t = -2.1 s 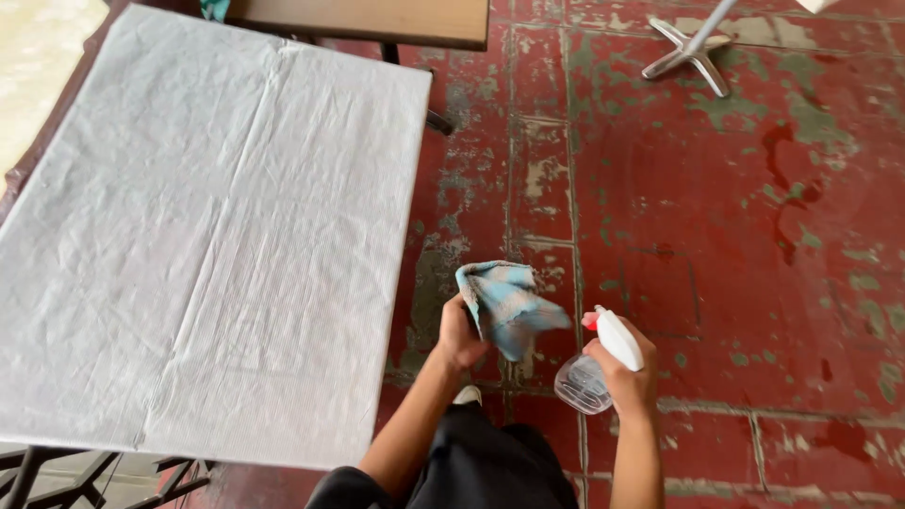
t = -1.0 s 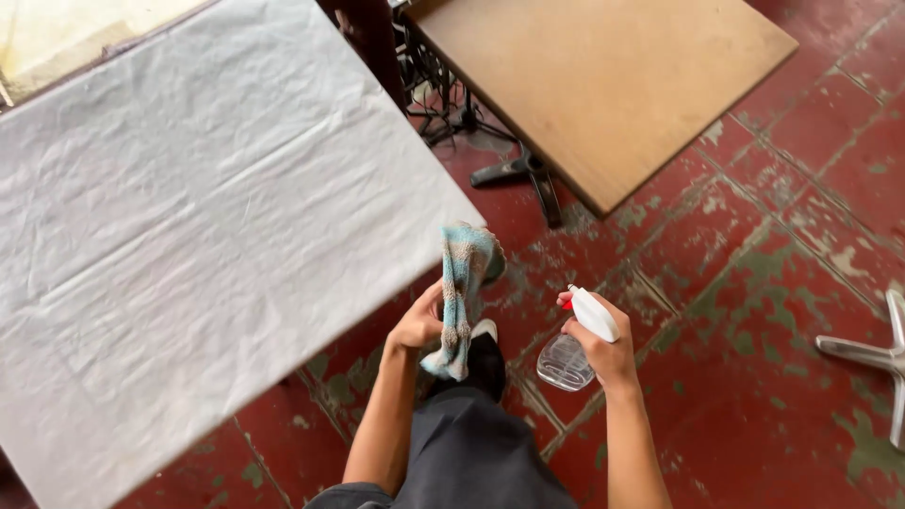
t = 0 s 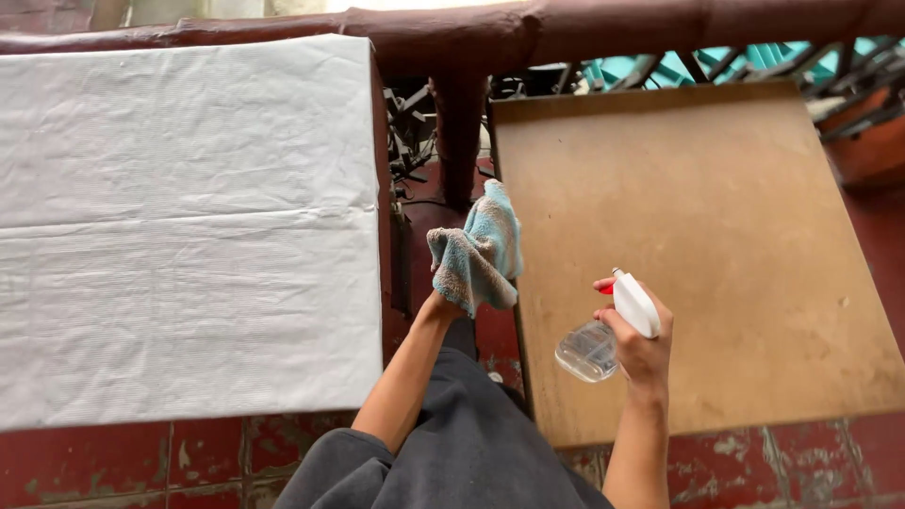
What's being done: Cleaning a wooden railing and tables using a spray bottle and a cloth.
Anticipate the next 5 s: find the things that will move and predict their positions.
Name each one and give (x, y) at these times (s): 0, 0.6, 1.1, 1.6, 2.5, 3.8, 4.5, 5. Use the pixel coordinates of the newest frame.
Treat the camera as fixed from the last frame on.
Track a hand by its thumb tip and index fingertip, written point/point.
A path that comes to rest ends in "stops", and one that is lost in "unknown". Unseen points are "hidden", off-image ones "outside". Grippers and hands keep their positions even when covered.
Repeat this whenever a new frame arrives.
blue and grey striped cloth: (478, 252) (358, 55) (380, 55) (458, 47) (463, 48) (432, 54) (359, 49) (486, 37)
clear spray bottle with white head: (608, 329) (528, 126) (495, 79) (504, 67) (492, 70) (480, 48) (476, 48) (527, 81)
left hand: (463, 311)/(480, 276) (413, 94)/(428, 72) (394, 56)/(397, 44) (461, 55)/(478, 39) (466, 61)/(482, 47) (456, 66)/(465, 50) (356, 70)/(367, 51) (517, 54)/(540, 15)
right hand: (603, 315)/(603, 289) (522, 120)/(515, 97) (490, 73)/(480, 54) (495, 64)/(489, 41) (480, 67)/(473, 47) (461, 52)/(456, 31) (462, 45)/(453, 25) (517, 75)/(520, 54)

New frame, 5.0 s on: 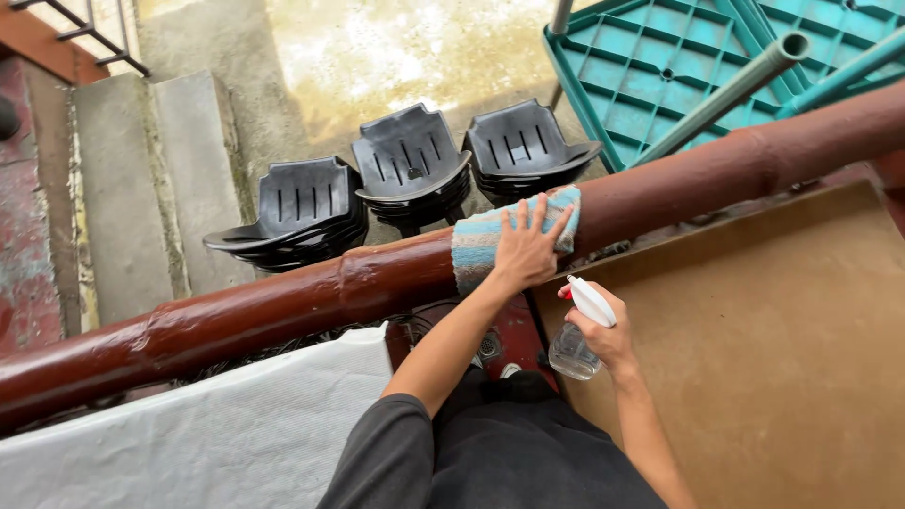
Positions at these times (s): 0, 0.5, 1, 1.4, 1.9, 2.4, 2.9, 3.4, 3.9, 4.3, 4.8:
blue and grey striped cloth: (506, 236) (507, 246) (518, 244) (570, 223) (403, 260) (394, 250) (576, 202) (553, 212) (648, 188) (681, 175) (590, 207)
clear spray bottle with white head: (581, 329) (601, 358) (598, 330) (583, 294) (514, 300) (521, 309) (608, 315) (640, 319) (652, 318) (673, 311) (680, 302)
left hand: (549, 253)/(568, 206) (524, 281)/(547, 244) (559, 252)/(589, 209) (598, 207)/(565, 160) (379, 272)/(386, 258) (417, 265)/(406, 261) (618, 216)/(620, 192) (575, 191)/(577, 191) (701, 199)/(695, 170) (723, 183)/(724, 157) (620, 248)/(626, 216)
right hand: (567, 318)/(564, 292) (588, 345)/(588, 321) (589, 315)/(591, 292) (573, 282)/(577, 259) (497, 295)/(487, 272) (505, 303)/(496, 283) (597, 300)/(603, 278) (638, 296)/(648, 286) (648, 304)/(661, 281) (667, 297)/(680, 273) (674, 289)/(684, 264)

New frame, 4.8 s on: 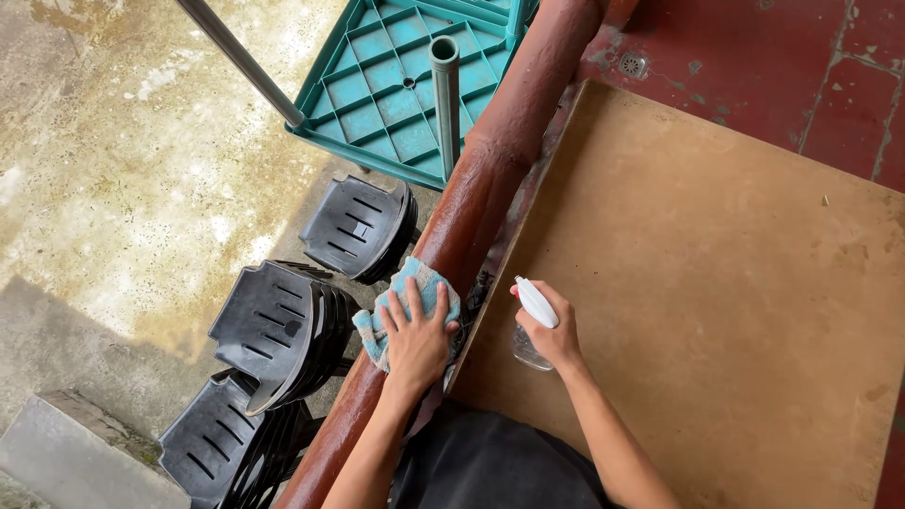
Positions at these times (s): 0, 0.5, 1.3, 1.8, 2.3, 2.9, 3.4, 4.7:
blue and grey striped cloth: (407, 307) (458, 202) (434, 301) (471, 185) (421, 302) (472, 208) (498, 166) (490, 176)
clear spray bottle with white head: (534, 324) (542, 305) (539, 312) (570, 312) (536, 320) (521, 316) (535, 311) (532, 312)
left hand: (458, 318)/(442, 284) (510, 195)/(493, 163) (472, 342)/(470, 302) (496, 195)/(528, 161) (448, 310)/(410, 274) (477, 180)/(442, 172) (503, 160)/(449, 140) (498, 151)/(462, 131)
right hand: (522, 316)/(512, 291) (532, 301)/(521, 277) (527, 305)/(517, 279) (557, 303)/(552, 277) (525, 314)/(517, 289) (507, 310)/(497, 287) (524, 307)/(516, 285) (510, 308)/(513, 280)

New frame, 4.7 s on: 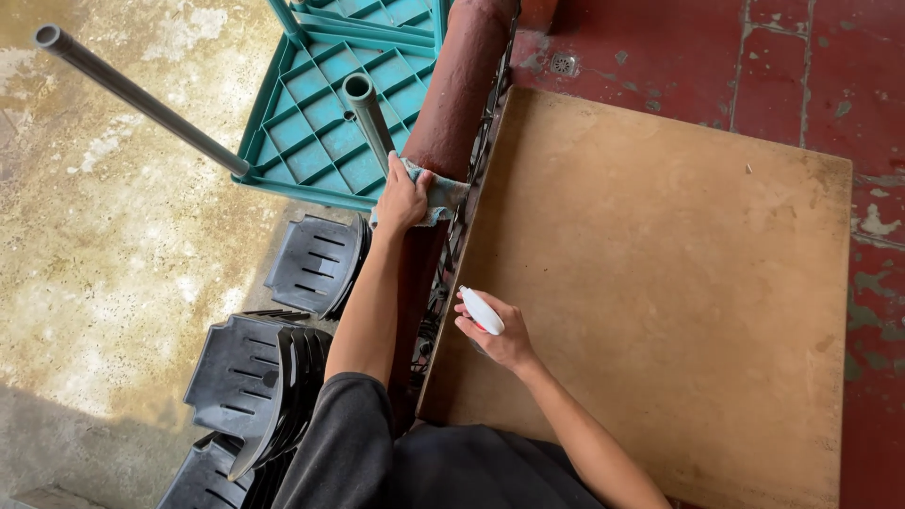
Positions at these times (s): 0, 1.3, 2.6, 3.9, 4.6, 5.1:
blue and grey striped cloth: (427, 195) (404, 211) (402, 230) (394, 241) (390, 260) (383, 284)
clear spray bottle with white head: (481, 322) (501, 336) (488, 321) stops
left hand: (428, 170)/(392, 156) (461, 192)/(424, 151) (437, 194)/(400, 183) (451, 218)/(398, 197) (432, 266)/(395, 227) (440, 267)/(397, 237)
right hand: (459, 322)/(458, 294) (482, 331)/(477, 309) (471, 313)/(466, 294) (471, 313)/(465, 301) (475, 316)/(469, 298) (474, 315)/(467, 308)

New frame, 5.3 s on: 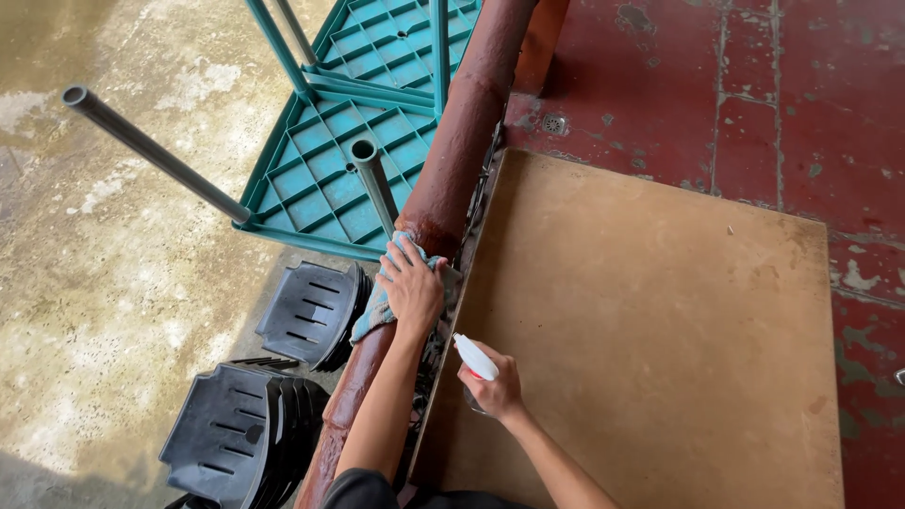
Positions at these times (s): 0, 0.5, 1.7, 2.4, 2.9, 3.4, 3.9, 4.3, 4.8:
blue and grey striped cloth: (399, 283) (417, 259) (405, 278) (392, 321) (384, 388) outside outside outside outside
clear spray bottle with white head: (477, 372) (480, 374) (484, 370) (493, 408) (554, 448) outside outside outside outside
left hand: (445, 259)/(401, 239) (440, 235)/(401, 222) (438, 236)/(395, 227) (435, 334)/(414, 302) (436, 386)/(411, 371) outside outside outside outside
right hand: (462, 368)/(454, 351) (464, 368)/(456, 352) (472, 360)/(462, 339) (480, 402)/(475, 381) (539, 439)/(533, 422) outside/(674, 495) outside outside outside

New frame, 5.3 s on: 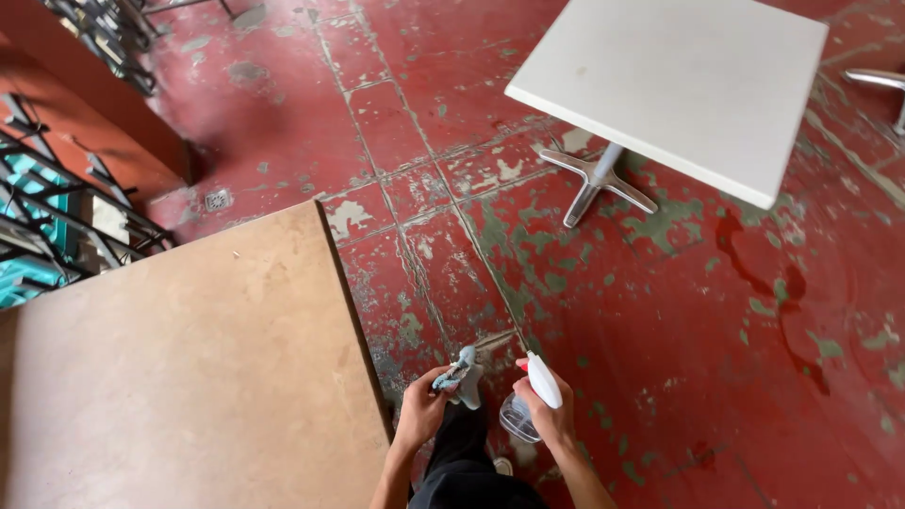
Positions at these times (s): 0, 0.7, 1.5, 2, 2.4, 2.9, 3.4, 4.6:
blue and grey striped cloth: (461, 376) (330, 222) (299, 120) (244, 115) (170, 113) (115, 161) (60, 185) outside
clear spray bottle with white head: (532, 397) (406, 222) (314, 83) (258, 76) (173, 65) (84, 87) (3, 116) outside
left hand: (453, 387)/(456, 370) (322, 231)/(315, 225) (299, 133)/(286, 123) (249, 122)/(231, 118) (149, 115)/(166, 120) (111, 149)/(101, 168) (65, 175)/(55, 199) outside
right hand: (520, 387)/(517, 364) (389, 219)/(386, 203) (303, 89)/(288, 83) (252, 82)/(232, 76) (168, 75)/(149, 71) (83, 95)/(57, 100) (3, 124)/outside outside

